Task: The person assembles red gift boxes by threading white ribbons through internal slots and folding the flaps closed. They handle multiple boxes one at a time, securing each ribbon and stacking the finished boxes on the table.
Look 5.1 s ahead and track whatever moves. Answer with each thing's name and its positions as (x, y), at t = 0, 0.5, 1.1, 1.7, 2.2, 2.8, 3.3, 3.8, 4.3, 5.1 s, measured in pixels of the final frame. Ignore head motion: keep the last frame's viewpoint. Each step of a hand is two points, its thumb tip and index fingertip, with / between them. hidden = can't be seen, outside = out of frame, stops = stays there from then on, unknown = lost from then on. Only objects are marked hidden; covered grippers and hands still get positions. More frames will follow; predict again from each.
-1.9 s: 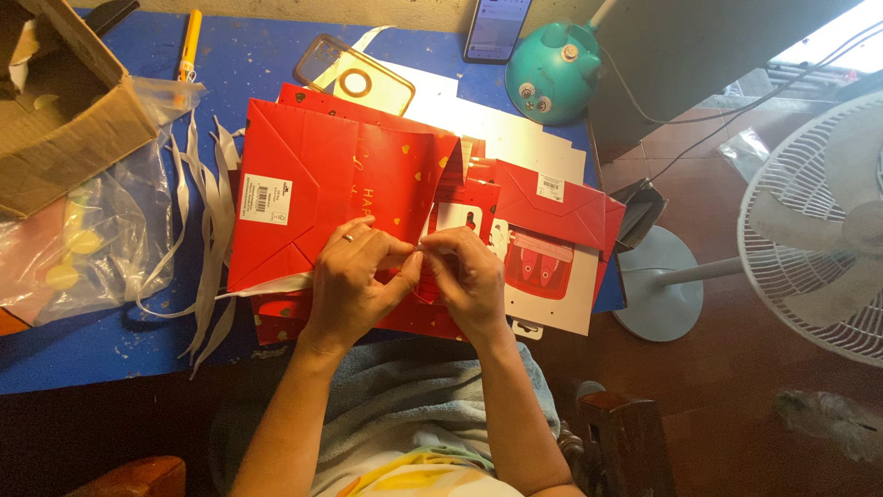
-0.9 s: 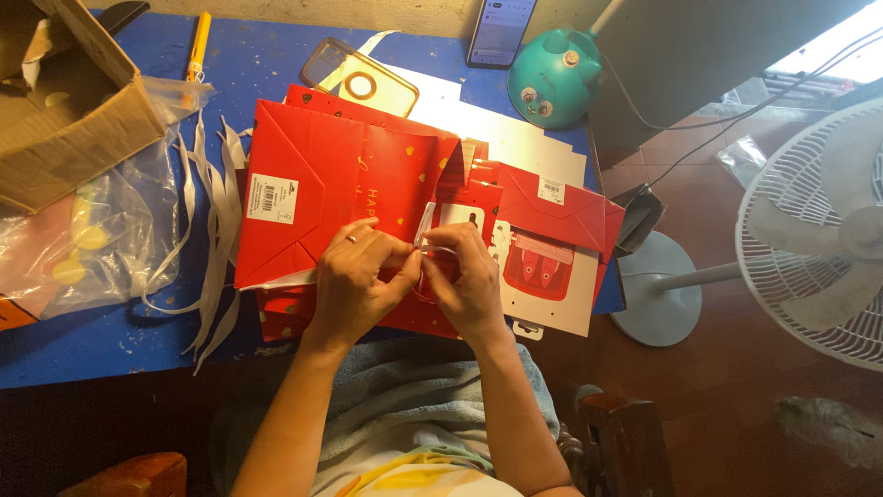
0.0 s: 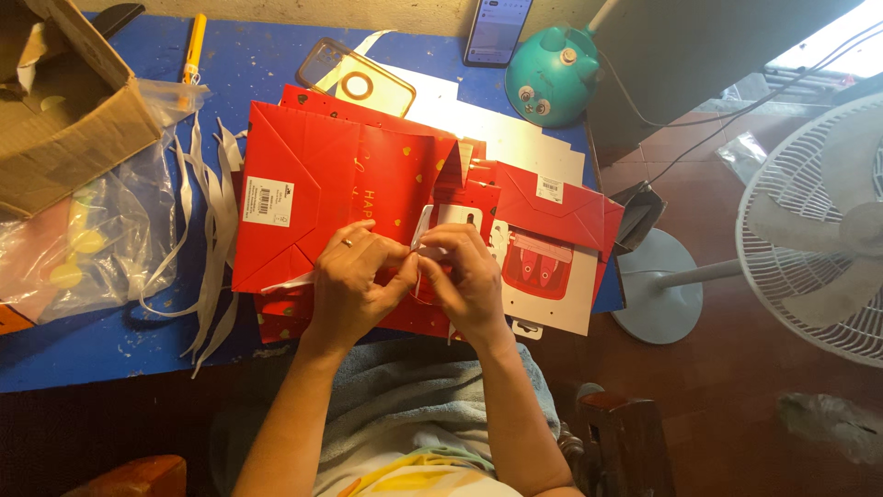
left hand: (417, 254)/(403, 259) (415, 256)/(403, 259) (410, 254)/(405, 250) (416, 254)/(410, 249) (412, 251)/(404, 241) (406, 248)/(400, 239) (405, 248)/(398, 240) (438, 293)/(404, 225) (428, 273)/(413, 229) (415, 267)/(412, 237)
right hand: (423, 261)/(428, 245) (426, 257)/(427, 253) (428, 259)/(425, 247) (445, 257)/(447, 243) (450, 256)/(454, 254) (444, 262)/(439, 245) (442, 261)/(446, 245) (430, 266)/(431, 256) (433, 272)/(425, 257) (429, 261)/(437, 258)

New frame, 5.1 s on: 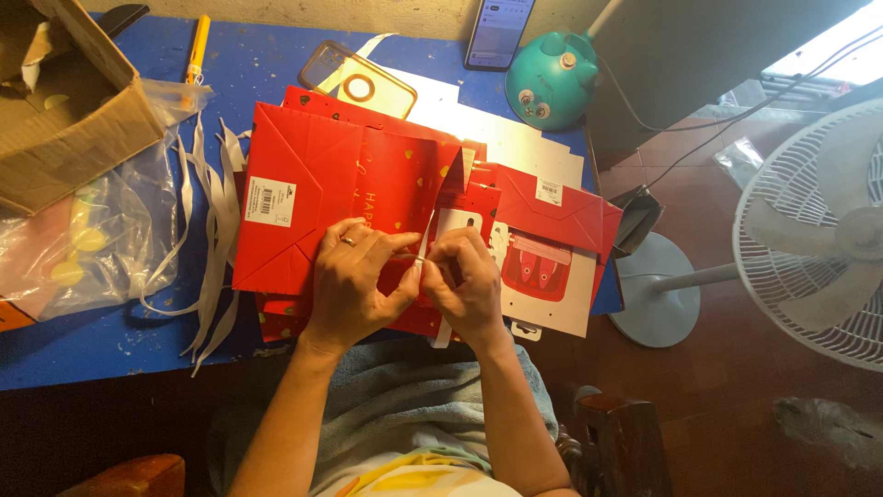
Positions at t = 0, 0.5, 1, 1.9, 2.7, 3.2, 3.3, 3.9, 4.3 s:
red Valentine's gift bag with gold hearts: (349, 203) (349, 203) (349, 203) (348, 202) (349, 202) (350, 206) (349, 207) (314, 238) (314, 238)
white ribbon: (418, 258) (419, 258) (417, 257) (447, 338) (447, 339) (458, 338) (460, 338) (209, 274) (136, 253)
left hand: (416, 266)/(413, 237) (414, 266)/(408, 248) (414, 264)/(405, 257) (407, 257)/(405, 248) (403, 255)/(406, 249) (416, 258)/(405, 248) (416, 260)/(405, 244) (152, 236)/(157, 226) (85, 91)/(80, 91)
right hand: (430, 261)/(437, 258) (422, 263)/(425, 253) (426, 264)/(426, 255) (430, 259)/(421, 249) (431, 265)/(421, 249) (467, 256)/(460, 244) (473, 263)/(473, 249) (278, 315)/(249, 298) (179, 387)/(144, 343)

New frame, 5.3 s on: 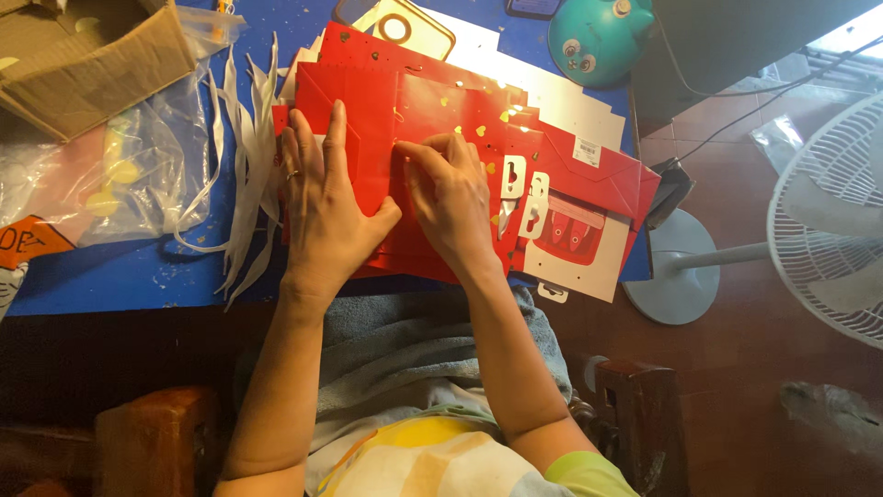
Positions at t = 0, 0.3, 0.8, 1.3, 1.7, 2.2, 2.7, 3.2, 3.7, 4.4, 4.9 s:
red Valentine's gift bag with gold hearts: (400, 173) (401, 168) (410, 174) (406, 154) (406, 154) (406, 154) (406, 172) (445, 126) (442, 114) (421, 104) (423, 47)
left hand: (394, 203)/(332, 101) (395, 200)/(334, 101) (408, 200)/(387, 128) (590, 282)/(617, 255) (637, 346)/(664, 331) (604, 289)/(629, 264) (529, 232)/(505, 176) (472, 230)/(475, 215) (474, 114)/(489, 95) (416, 39)/(411, 29) (338, 5)/outside
right hand: (406, 167)/(401, 146) (397, 158)/(399, 147) (409, 165)/(420, 159) (695, 231)/(688, 234) (693, 244)/(691, 251) (697, 236)/(725, 231) (560, 208)/(560, 201) (481, 237)/(474, 230) (448, 153)/(444, 149) (389, 81)/(383, 69) (425, 117)/(415, 102)

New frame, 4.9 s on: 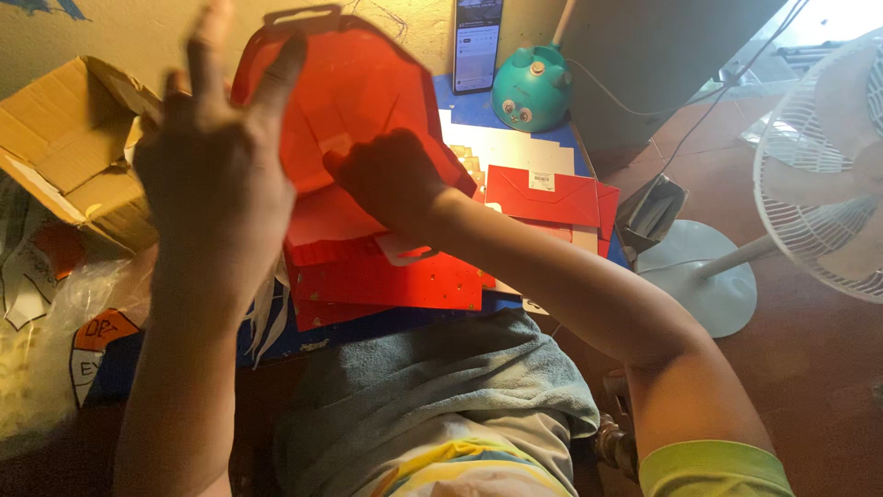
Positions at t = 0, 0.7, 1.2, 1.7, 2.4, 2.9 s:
red Valentine's gift bag with gold hearts: (345, 131) (362, 136) (365, 127) (365, 127) (375, 214) (384, 224)
white cardboard insert: hidden (487, 198) (550, 146) (509, 143) (500, 149) (500, 149)
left hand: (242, 120)/(278, 57) (289, 153)/(329, 91) (437, 274)/(454, 249) (359, 181)/(349, 154) (336, 255)/(270, 186) (322, 193)/(267, 139)
right hand: (356, 176)/(347, 167) (502, 176)/(505, 169) (557, 175)/(553, 176) (520, 164)/(510, 154) (472, 205)/(479, 160) (445, 172)/(455, 122)

